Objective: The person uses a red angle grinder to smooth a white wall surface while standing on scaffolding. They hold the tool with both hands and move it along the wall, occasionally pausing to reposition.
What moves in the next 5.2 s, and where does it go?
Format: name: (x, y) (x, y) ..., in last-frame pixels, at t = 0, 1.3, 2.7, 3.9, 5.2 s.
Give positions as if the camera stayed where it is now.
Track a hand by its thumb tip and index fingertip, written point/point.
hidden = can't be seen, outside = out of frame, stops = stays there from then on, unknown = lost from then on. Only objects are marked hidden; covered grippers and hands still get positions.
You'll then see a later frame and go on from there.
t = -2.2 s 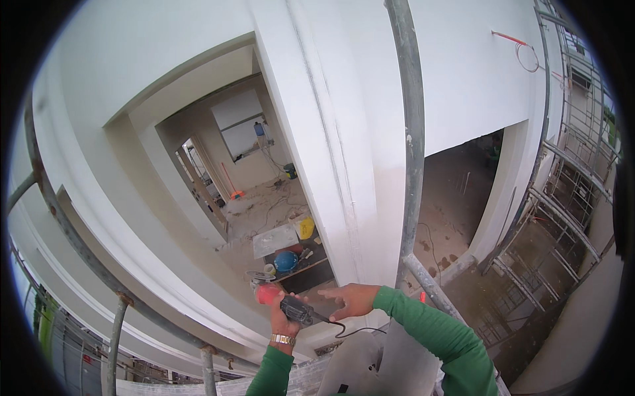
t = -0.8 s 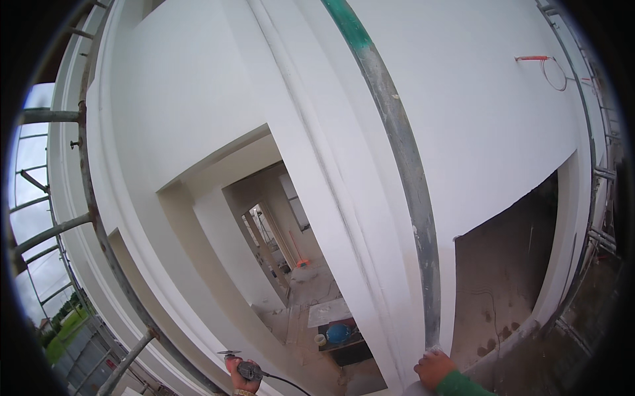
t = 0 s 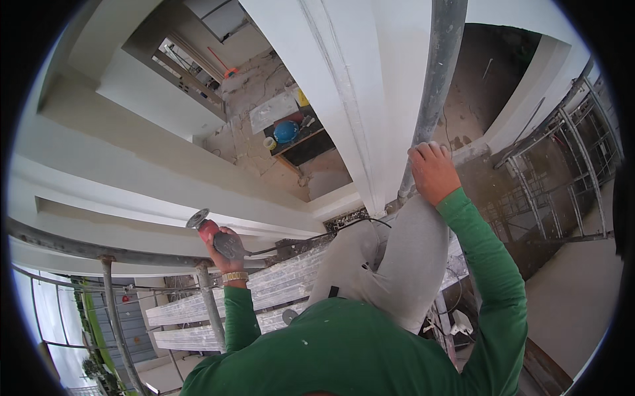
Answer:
red corded angle grinder: (215, 237) (259, 225) (279, 252) (262, 234) (126, 243)
left hand: (208, 235)/(216, 229) (258, 225)/(268, 219) (282, 249)/(290, 244) (254, 236)/(265, 228) (125, 225)/(137, 229)
right hand: (417, 166)/(415, 153) (423, 159)/(439, 145) (431, 139)/(450, 121) (463, 259)/(476, 259) (437, 285)/(439, 283)

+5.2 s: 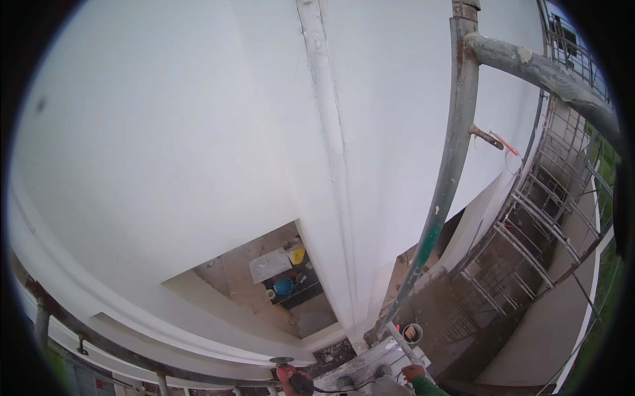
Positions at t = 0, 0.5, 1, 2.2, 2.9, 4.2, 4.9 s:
red corded angle grinder: (290, 376) (301, 337) (317, 238) (305, 106) (304, 84) (319, 130) (324, 151)
left hand: (290, 370)/(296, 371) (321, 341)/(316, 337) (355, 249)/(336, 240) (288, 77)/(288, 89) (293, 57)/(287, 79) (310, 107)/(302, 117) (317, 127)/(309, 132)
right hand: (403, 373)/(405, 372) (355, 347)/(351, 339) (363, 294)/(360, 279) (303, 168)/(319, 130) (295, 137)/(313, 110) (310, 179)/(324, 145) (317, 195)/(328, 162)

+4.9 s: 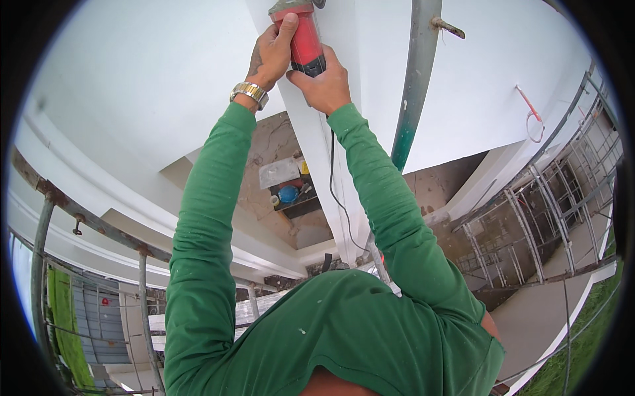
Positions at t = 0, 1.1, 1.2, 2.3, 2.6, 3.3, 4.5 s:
red corded angle grinder: (306, 38) (311, 57) (312, 57) (317, 75) (317, 78) (320, 92) (324, 108)
left hand: (294, 14)/(296, 24) (301, 36)/(300, 44) (301, 37)/(301, 44) (307, 56)/(308, 61) (307, 59)/(308, 63) (311, 74)/(310, 79) (316, 92)/(315, 98)
right hand: (293, 75)/(312, 50) (299, 93)/(317, 69) (299, 93)/(318, 69) (305, 110)/(322, 86) (304, 114)/(321, 89) (308, 125)/(325, 100) unknown

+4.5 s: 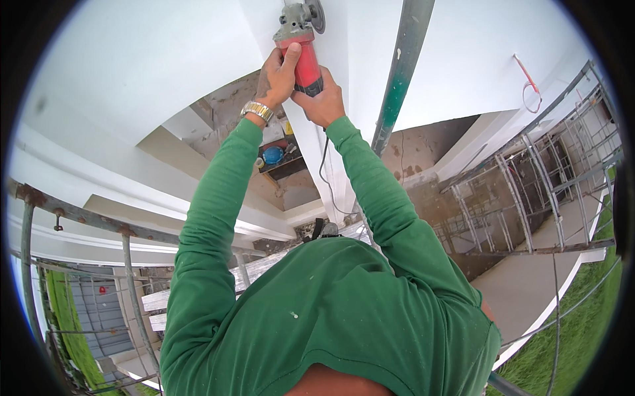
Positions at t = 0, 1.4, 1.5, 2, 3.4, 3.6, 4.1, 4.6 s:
red corded angle grinder: (306, 60) (311, 84) (311, 86) (286, 132) (243, 245) (242, 245) (248, 247) (243, 251)
left hand: (297, 43)/(296, 51) (301, 70)/(302, 72) (302, 73)/(303, 75) (313, 143)/(306, 135) (232, 240)/(234, 240) (232, 241)/(232, 242) (236, 241)/(237, 242) (230, 245)/(234, 245)

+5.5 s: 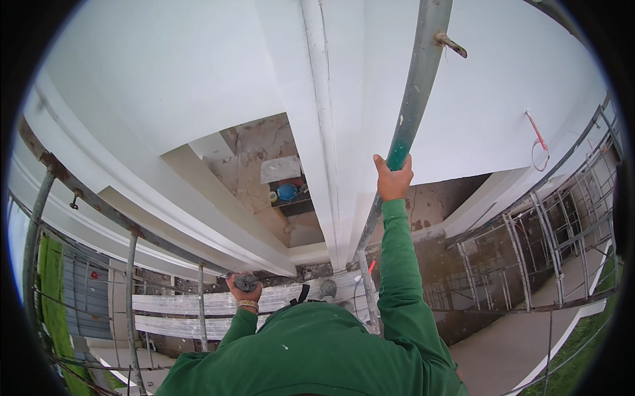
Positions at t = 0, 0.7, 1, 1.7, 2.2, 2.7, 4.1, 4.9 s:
red corded angle grinder: (244, 282) (244, 279) (243, 283) (243, 284) (244, 285) (244, 283) (244, 282) (251, 269)
left hand: (232, 274)/(236, 275) (234, 271)/(237, 272) (233, 274)/(236, 275) (233, 276)/(236, 275) (232, 276)/(237, 276) (232, 275)/(236, 274) (236, 275)/(237, 273) (243, 259)/(244, 259)
right hand: (376, 155)/(391, 158) (376, 154)/(392, 157) (373, 153)/(393, 154) (376, 154)/(394, 159) (372, 154)/(394, 157) (374, 155)/(394, 156) (381, 160)/(404, 158) (324, 100)/(343, 105)

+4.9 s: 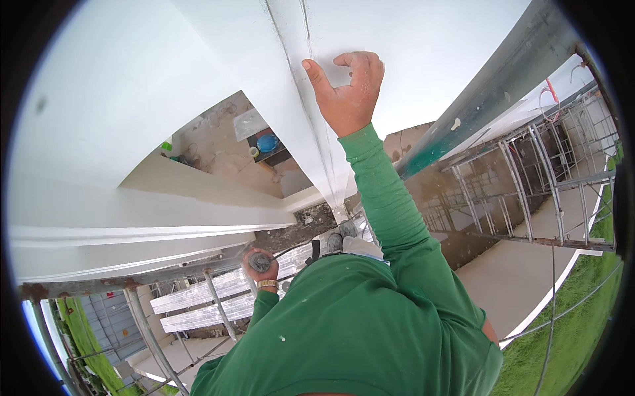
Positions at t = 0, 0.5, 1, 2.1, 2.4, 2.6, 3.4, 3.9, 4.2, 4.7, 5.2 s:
red corded angle grinder: (259, 261) (261, 270) (261, 268) (245, 242) (263, 229) (270, 243) (255, 283) (243, 277) (263, 269) (296, 287) (288, 286)
left hand: (247, 254)/(249, 253) (247, 266)/(249, 265) (247, 263)/(249, 261) (268, 267)/(256, 257) (272, 306)/(271, 303) (279, 318)/(285, 315) (259, 285)/(265, 280) (258, 296)/(259, 282) (258, 289)/(251, 272) (283, 293)/(282, 282) (275, 293)/(274, 282)
right hand: (308, 64)/(337, 67) (301, 47)/(332, 52) (313, 72)/(328, 72) (273, 254)/(262, 245) (282, 248)/(277, 236) (282, 267)/(283, 251) (347, 287)/(353, 287) (319, 282)/(320, 297) (311, 294)/(320, 301) (333, 298)/(338, 301) (328, 293)/(336, 297)

